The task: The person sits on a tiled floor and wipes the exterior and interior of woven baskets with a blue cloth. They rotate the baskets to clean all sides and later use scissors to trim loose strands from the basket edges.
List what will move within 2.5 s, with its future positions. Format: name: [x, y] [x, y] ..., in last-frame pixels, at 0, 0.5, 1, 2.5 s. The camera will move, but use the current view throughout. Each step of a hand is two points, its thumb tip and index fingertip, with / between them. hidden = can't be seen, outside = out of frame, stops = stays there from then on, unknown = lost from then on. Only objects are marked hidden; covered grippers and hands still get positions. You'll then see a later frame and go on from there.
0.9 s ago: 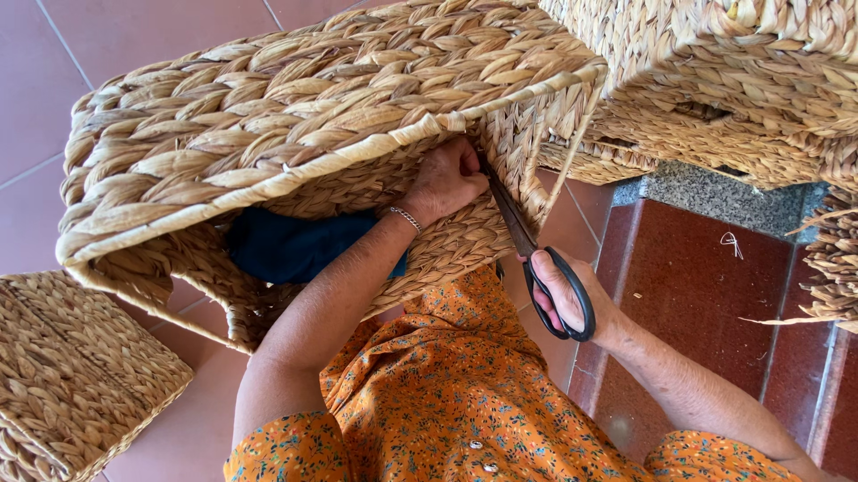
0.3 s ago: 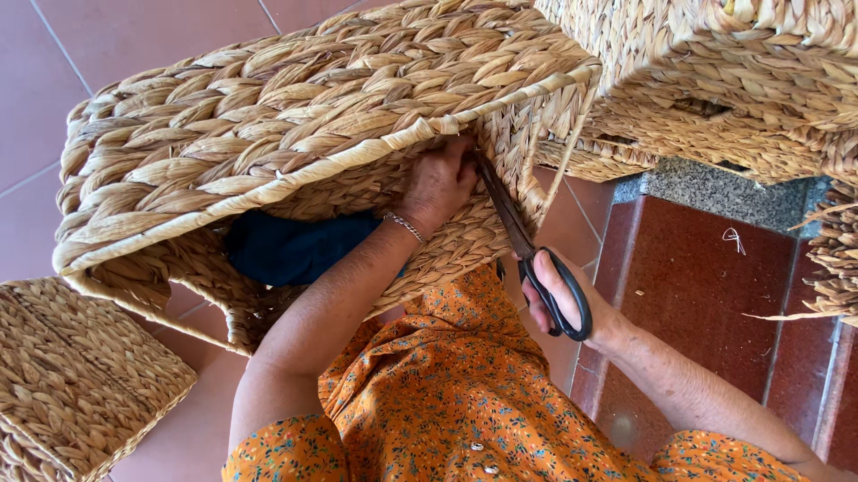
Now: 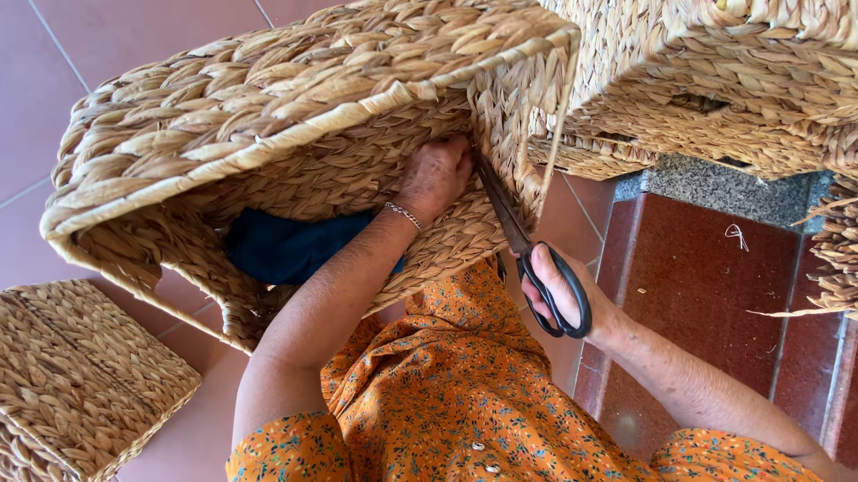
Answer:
woven rectangular basket: [311, 154] [323, 161] [324, 161] [334, 163]
black-handled scissors: [526, 250] [525, 239] [520, 233] [523, 239]
right hand: [542, 249]/[516, 262] [539, 222]/[514, 252] [517, 222]/[504, 244] [522, 247]/[522, 264]

